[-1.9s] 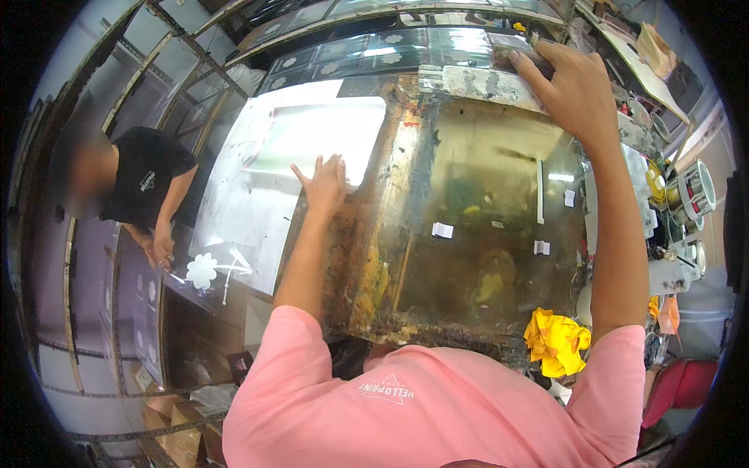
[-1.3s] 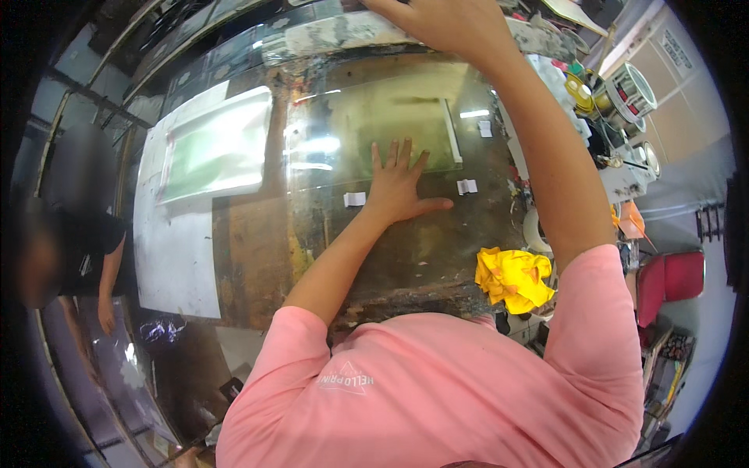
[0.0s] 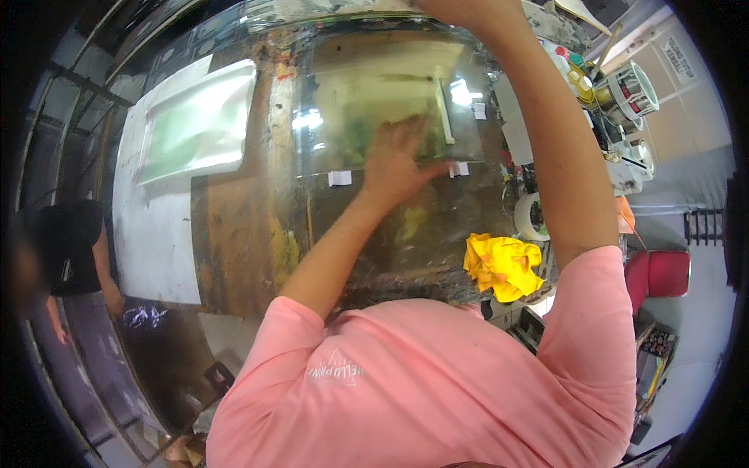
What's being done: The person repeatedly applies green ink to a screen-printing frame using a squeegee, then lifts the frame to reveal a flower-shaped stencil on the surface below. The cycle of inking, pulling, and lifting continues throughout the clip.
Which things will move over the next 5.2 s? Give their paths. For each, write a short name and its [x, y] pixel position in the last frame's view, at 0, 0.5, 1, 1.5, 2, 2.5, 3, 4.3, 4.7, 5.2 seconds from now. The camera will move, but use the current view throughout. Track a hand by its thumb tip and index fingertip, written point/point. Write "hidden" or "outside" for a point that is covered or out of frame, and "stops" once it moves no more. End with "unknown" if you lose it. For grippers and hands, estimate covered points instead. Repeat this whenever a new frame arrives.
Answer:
screen-printing frame: [380, 9] [397, 99] [396, 99] [398, 97] [408, 84] [399, 2] [398, 5] outside [388, 5] [385, 2]
wooden squeegee: hidden [395, 148] [386, 75] [388, 88] [398, 120] [392, 48] outside outside outside hidden
clear plastic sheet: [389, 119] hidden hidden hidden hidden [398, 100] [363, 88] [152, 374] [152, 374] hidden
clear plastic sheet: hidden hidden hidden hidden hidden hidden hidden [177, 132] [356, 109] [393, 110]
left hand: [449, 162]/[420, 110] [361, 191]/[313, 152] [364, 203]/[316, 154] [363, 202]/[314, 154] [350, 154]/[309, 120] [366, 188]/[314, 150] [277, 131]/[261, 112] [210, 129]/[213, 126] [417, 185]/[388, 130] [462, 194]/[435, 134]
right hand: outside [391, 162]/[407, 151] [379, 83]/[388, 72] [383, 101]/[393, 87] [394, 129]/[411, 108] outside outside outside outside outside

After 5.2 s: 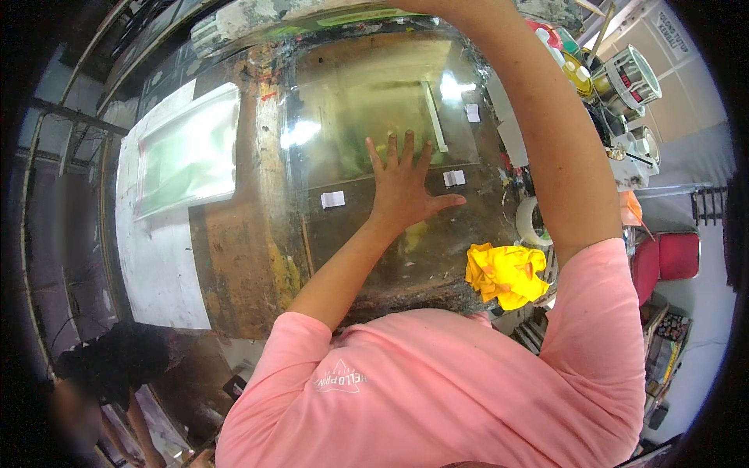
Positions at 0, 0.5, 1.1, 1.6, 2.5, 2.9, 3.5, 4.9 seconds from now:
screen-printing frame: [351, 14] [355, 19] [364, 70] [386, 109] [385, 106] [390, 92] outside [352, 4]
wooden squeegee: hidden hidden [362, 58] [391, 179] [386, 151] [373, 102] outside outside
clear plastic sheet: [380, 123] [383, 125] [344, 216] [344, 216] [344, 216] [344, 216] [382, 113] [173, 340]
left hand: [461, 202]/[428, 141] [459, 205]/[430, 154] [307, 135]/[270, 95] [363, 217]/[313, 180] [361, 214]/[308, 175] [330, 173]/[266, 134] [349, 161]/[311, 135] [212, 176]/[205, 167]
right hand: outside outside [347, 59]/[376, 17] [389, 198]/[396, 177] [382, 162]/[397, 143] [370, 112]/[390, 89] outside outside

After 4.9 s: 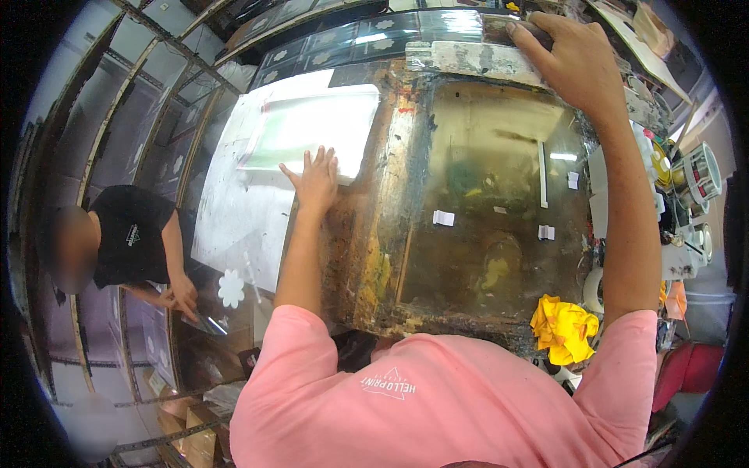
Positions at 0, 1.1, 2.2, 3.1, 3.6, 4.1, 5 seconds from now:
screen-printing frame: [515, 62] [516, 72] [511, 135] [507, 154] [507, 155] [524, 124] [525, 78]
wooden squeegee: [515, 29] hidden [509, 139] [493, 99] [496, 204] [513, 103] [508, 38]
clear plastic sheet: [310, 131] [501, 169] [485, 200] [485, 200] [485, 200] [485, 200] [439, 148]
left hand: [333, 159]/[327, 150] [540, 257]/[531, 197] [468, 179]/[416, 128] [463, 243]/[424, 187] [457, 238]/[425, 189] [466, 186]/[410, 136] [356, 170]/[342, 148]
right hand: [518, 32]/[532, 18] [510, 15]/[536, 26] [502, 147]/[523, 107] [489, 106]/[500, 103] [493, 210]/[510, 198] [508, 104]/[528, 92] [506, 34]/[539, 44]

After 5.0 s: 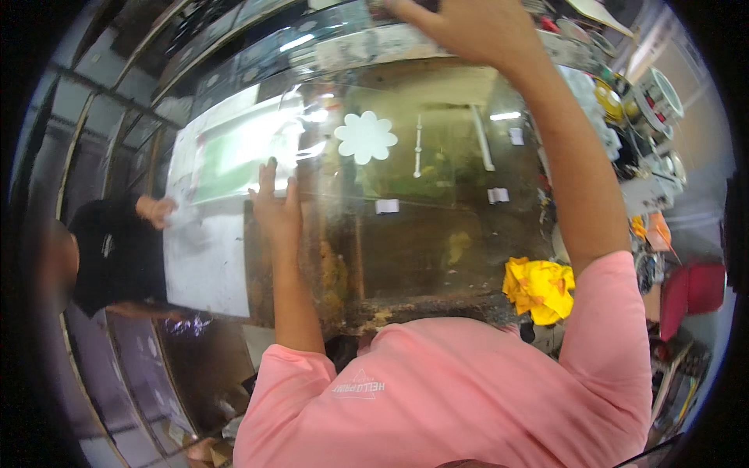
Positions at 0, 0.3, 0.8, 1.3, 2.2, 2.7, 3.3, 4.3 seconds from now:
screen-printing frame: [427, 44] [410, 45] [415, 44] [411, 40] [419, 51] [414, 50] [433, 104] [438, 128]
wooden squeegee: [400, 9] [405, 5] [409, 6] [405, 2] hidden hidden [431, 112] [419, 82]
clear plastic sheet: [365, 138] [256, 184] [198, 279] [198, 279] hidden hidden hidden hidden
clear plastic sheet: hidden hidden [241, 155] [257, 151] [434, 144] [433, 149] [431, 179] hidden
left hand: [292, 180]/[275, 161] [215, 233]/[197, 223] [281, 178]/[267, 161] [294, 157]/[292, 153] [502, 224]/[480, 164] [499, 220]/[476, 166] [394, 164]/[348, 132] [412, 227]/[362, 182]
right hand: [394, 5]/[438, 6] [399, 4]/[445, 9] [408, 8]/outside outside/[435, 3] outside outside [421, 117]/[443, 86] [417, 87]/[428, 81]

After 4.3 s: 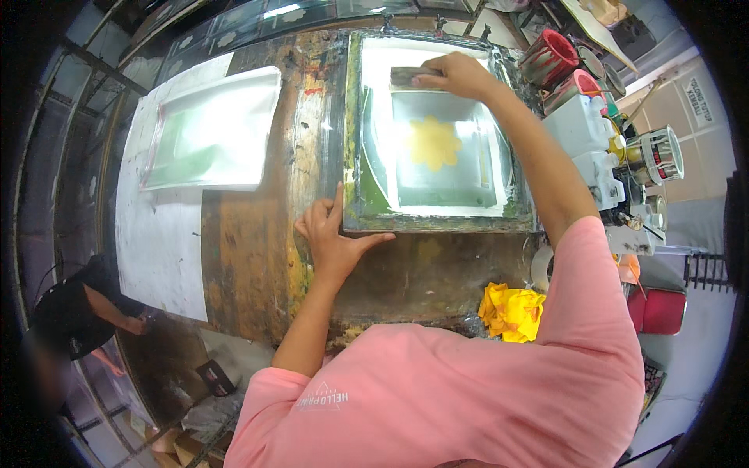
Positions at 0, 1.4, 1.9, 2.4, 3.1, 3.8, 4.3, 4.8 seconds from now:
screen-printing frame: [433, 133] [463, 50] [444, 46] [449, 51] [449, 44] [465, 44] stops
wooden squeegee: [418, 77] hidden [462, 2] [464, 11] [459, 0] hidden hidden hidden
clear plastic sheet: hidden [432, 151] [317, 150] [206, 176] [149, 336] [149, 336] hidden hidden
clear plastic sheet: hidden hidden hidden hidden [209, 132] [400, 137] [428, 151] [430, 153]
left hand: [390, 238]/[340, 184] [399, 225]/[351, 178] [234, 197]/[212, 176] [191, 204]/[163, 195] [221, 155]/[219, 145] [470, 221]/[448, 162] [487, 243]/[470, 180] [470, 205]/[444, 159]
right hand: [416, 82]/[427, 77] [472, 1]/[500, 21] [462, 7]/[502, 21] [467, 14]/[494, 5] outside/[503, 22] outside/[499, 21] outside outside/[499, 7]

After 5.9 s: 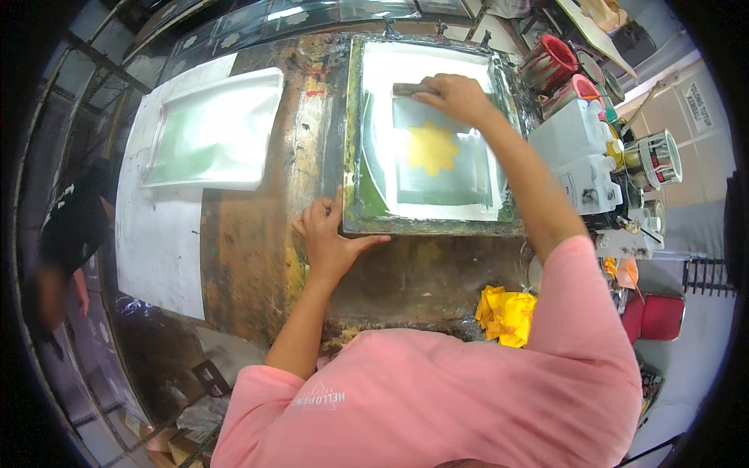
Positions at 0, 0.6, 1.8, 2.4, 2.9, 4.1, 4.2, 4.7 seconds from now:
screen-printing frame: [433, 136] [436, 138] [412, 21] [447, 27] [423, 23] [448, 17] [455, 21] [457, 32]
wooden squeegee: [419, 90] [426, 185] hidden hidden outside outside outside hidden
clear plastic sheet: hidden hidden [466, 169] [504, 179] [234, 151] [120, 372] stops
clear plastic sheet: hidden hidden hidden hidden hidden [206, 135] [211, 132] [403, 137]
left hand: [383, 240]/[344, 188] [385, 233]/[339, 184] [373, 218]/[335, 180] [376, 183]/[355, 155] [204, 173]/[193, 158] [219, 132]/[227, 130] [259, 133]/[259, 134] [471, 225]/[452, 165]
right hand: [415, 98]/[424, 88] [422, 191]/[438, 175] outside outside outside outside outside outside

